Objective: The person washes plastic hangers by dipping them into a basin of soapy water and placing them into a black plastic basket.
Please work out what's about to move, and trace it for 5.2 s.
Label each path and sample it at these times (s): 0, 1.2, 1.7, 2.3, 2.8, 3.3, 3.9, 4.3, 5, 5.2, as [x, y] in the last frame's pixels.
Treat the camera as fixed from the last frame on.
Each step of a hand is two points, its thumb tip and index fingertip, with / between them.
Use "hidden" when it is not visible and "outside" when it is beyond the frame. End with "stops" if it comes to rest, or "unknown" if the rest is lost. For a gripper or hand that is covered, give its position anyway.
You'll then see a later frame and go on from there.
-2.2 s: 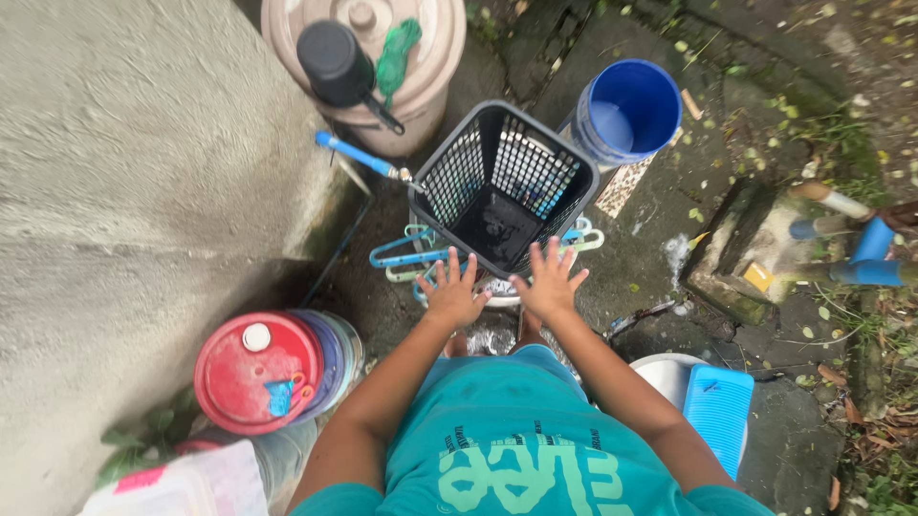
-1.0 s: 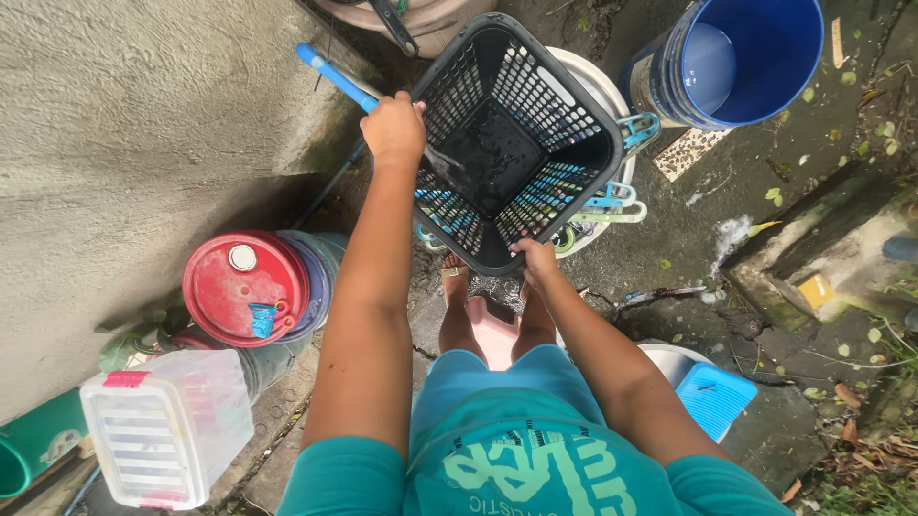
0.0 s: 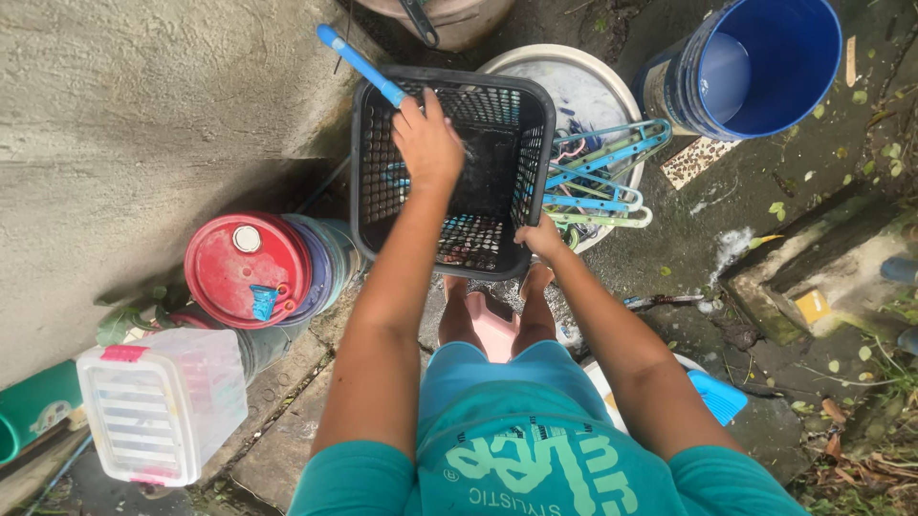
black plastic laundry basket: [456, 172] [528, 155] [565, 218] [530, 233] [572, 200] [577, 228] [664, 170] [746, 207] [796, 109] [803, 87]
metal faucet handle: hidden [420, 121] [468, 96] stops
left hand: [448, 128]/[430, 94] [456, 155]/[446, 152] [556, 254]/[563, 218] [526, 230]/[534, 221] [573, 211]/[570, 207] [731, 339]/[722, 335] [634, 317]/[628, 304] [593, 313]/[580, 300] [588, 304]/[583, 278] [581, 306]/[578, 274]
right hand: [518, 235]/[519, 217] [572, 228]/[578, 210] [651, 301]/[662, 264] [651, 346]/[657, 287] [629, 314]/[630, 271] [624, 326]/[618, 322] [647, 297]/[651, 265] [683, 300]/[704, 285] [763, 159]/[763, 162] [807, 119]/[801, 123]

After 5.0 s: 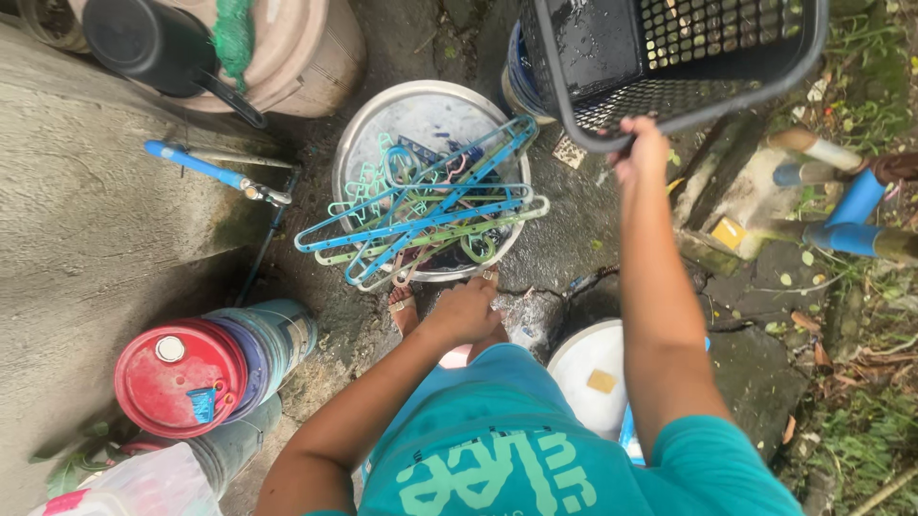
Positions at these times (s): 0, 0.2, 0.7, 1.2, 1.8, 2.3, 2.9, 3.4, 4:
black plastic laundry basket: [660, 57] [661, 34] [684, 27] [686, 27] [644, 27] stops
left hand: [501, 317]/[493, 292] [496, 320]/[490, 289] [491, 311]/[490, 290] [500, 309]/[488, 295] [463, 294]/[449, 283] [309, 232]/[292, 207] [306, 218]/[277, 203] [427, 256]/[401, 230] [427, 250]/[407, 223]
right hand: [628, 122]/[630, 124] [654, 73]/[650, 78] [672, 73]/[663, 78] [690, 52]/[658, 80] [492, 228]/[491, 229] [445, 245]/[447, 244] [420, 259]/[426, 253] [473, 225]/[481, 182] [483, 223]/[494, 182]

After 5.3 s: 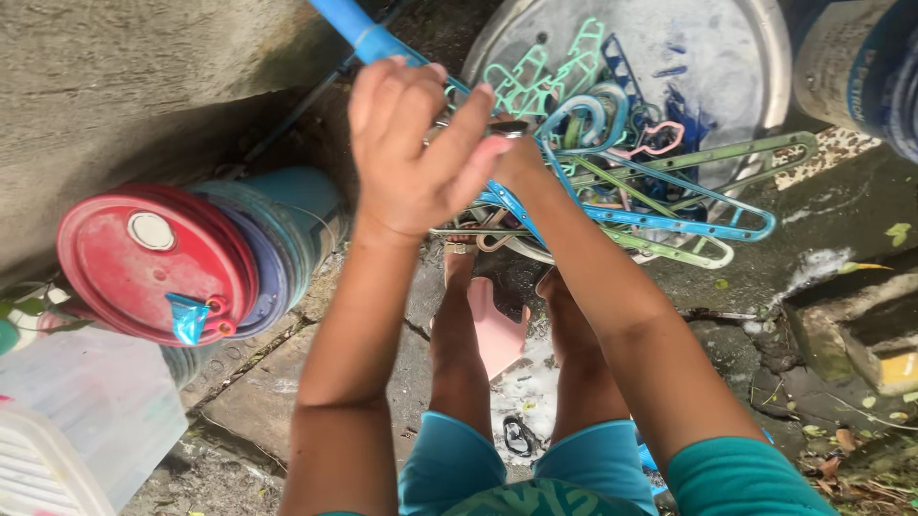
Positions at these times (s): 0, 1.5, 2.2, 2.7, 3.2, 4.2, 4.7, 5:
large blue plastic hanger: [509, 193] [568, 216] [407, 246] [512, 247] [513, 208] [512, 99] [447, 177] [427, 194]
metal faucet handle: [473, 132] [452, 74] stops
left hand: [511, 144]/[491, 85] [443, 128]/[453, 112] [220, 213]/[227, 195] [327, 212]/[288, 215] [469, 94]/[471, 74] [421, 162]/[425, 163] [466, 88]/[471, 70] [527, 100]/[545, 92]
right hand: [471, 144]/[473, 119] [506, 130]/[500, 113] [524, 98]/[526, 68] [488, 130]/[503, 113] [476, 159]/[470, 129] [633, 66]/[649, 34] [513, 114]/[507, 103] [481, 145]/[483, 134]

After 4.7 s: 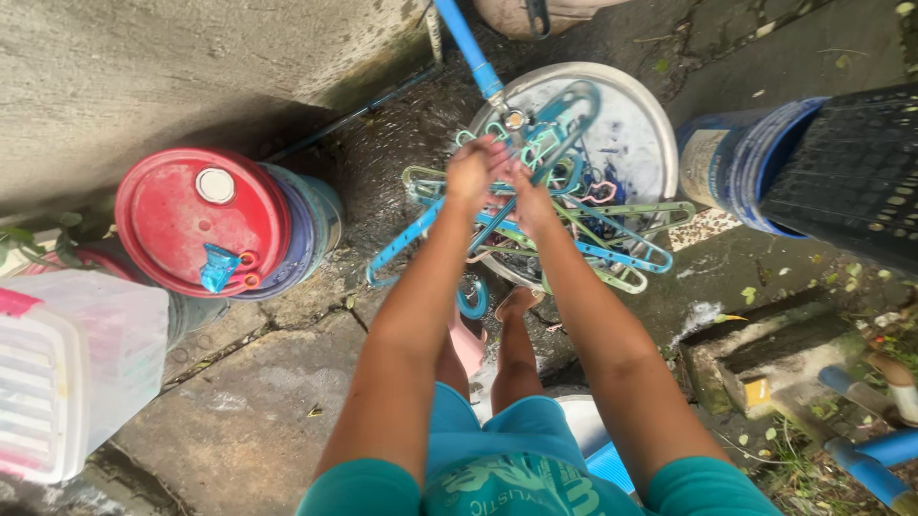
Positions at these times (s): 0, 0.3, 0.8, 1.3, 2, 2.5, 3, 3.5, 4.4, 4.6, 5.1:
large blue plastic hanger: [480, 193] [463, 205] [413, 263] [427, 267] [458, 224] [504, 167] [449, 230] [427, 260] [475, 212] [413, 274] [388, 311]
left hand: [490, 146]/[493, 137] [533, 158]/[544, 155] [468, 166]/[468, 152] [471, 182]/[471, 169] [487, 153]/[487, 143] [523, 151]/[530, 136] [464, 177]/[463, 161] [460, 190]/[460, 175] [484, 166]/[486, 155] [456, 182]/[458, 169] [430, 204]/[431, 192]
right hand: [520, 167]/[512, 164] [489, 190]/[489, 185] [492, 175]/[488, 182] [490, 146]/[515, 130] [528, 168]/[522, 160] [565, 145]/[564, 138] [549, 152]/[556, 139] [532, 161]/[530, 150] [554, 160]/[551, 147] [522, 167]/[516, 161] [492, 181]/[488, 185]

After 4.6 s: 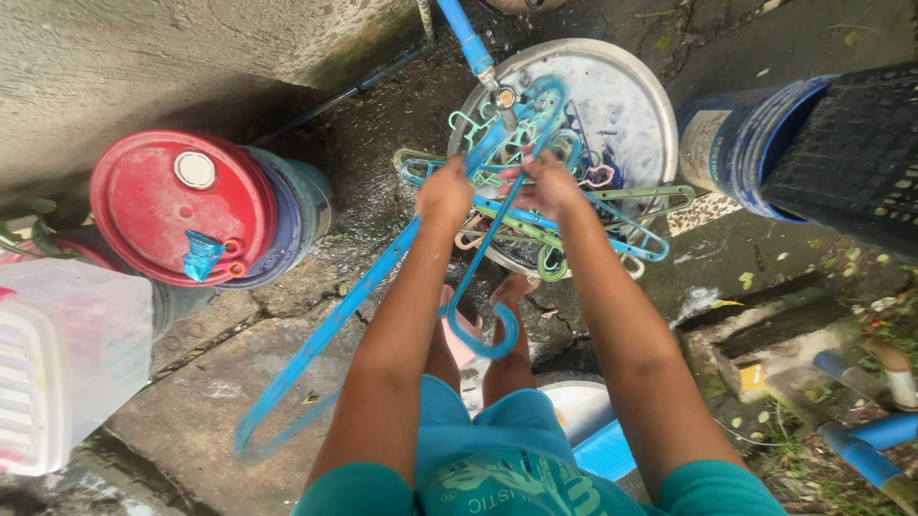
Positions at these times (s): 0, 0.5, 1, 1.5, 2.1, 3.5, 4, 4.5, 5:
large blue plastic hanger: [416, 265] [390, 302] [538, 169] [675, 160] [667, 131] [436, 96] [454, 110] [526, 90] [569, 156]
left hand: [461, 171]/[462, 158] [434, 194]/[435, 181] [504, 150]/[509, 141] [504, 142]/[501, 114] [540, 159]/[541, 153] [501, 118]/[495, 111] [507, 138]/[510, 132] [533, 160]/[529, 148] [538, 213]/[541, 199]
right hand: [529, 156]/[522, 150] [497, 170]/[493, 174] [608, 157]/[603, 152] [828, 196]/[827, 188] [761, 196]/[761, 185] [563, 178]/[569, 158] [563, 159]/[563, 142] [571, 193]/[572, 178] [642, 212]/[651, 222]

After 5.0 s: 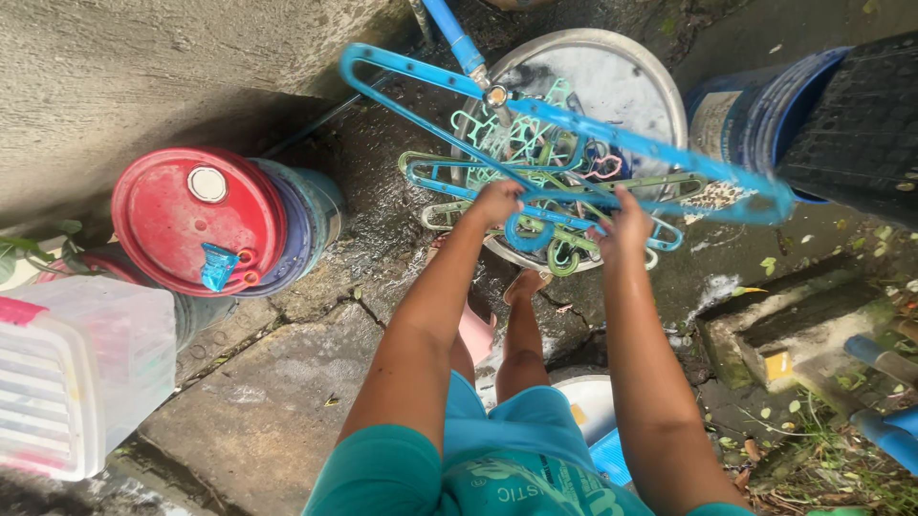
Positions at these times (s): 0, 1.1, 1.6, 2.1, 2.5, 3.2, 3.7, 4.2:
large blue plastic hanger: [552, 143] [508, 239] [537, 135] [591, 108] [532, 113] [502, 91] [593, 97] [605, 104]
left hand: [525, 203]/[528, 189] [493, 192]/[484, 207] [471, 178]/[480, 167] [487, 125]/[503, 111] [515, 128]/[528, 124] [512, 141]/[491, 145] [517, 141]/[520, 138] [520, 84]/[461, 97]
right hand: [628, 195]/[639, 205] [529, 244]/[516, 226] [552, 238]/[555, 208] [668, 201]/[664, 189] [577, 204]/[574, 197] [536, 192]/[536, 185] [586, 209]/[587, 202] [583, 234]/[585, 226]

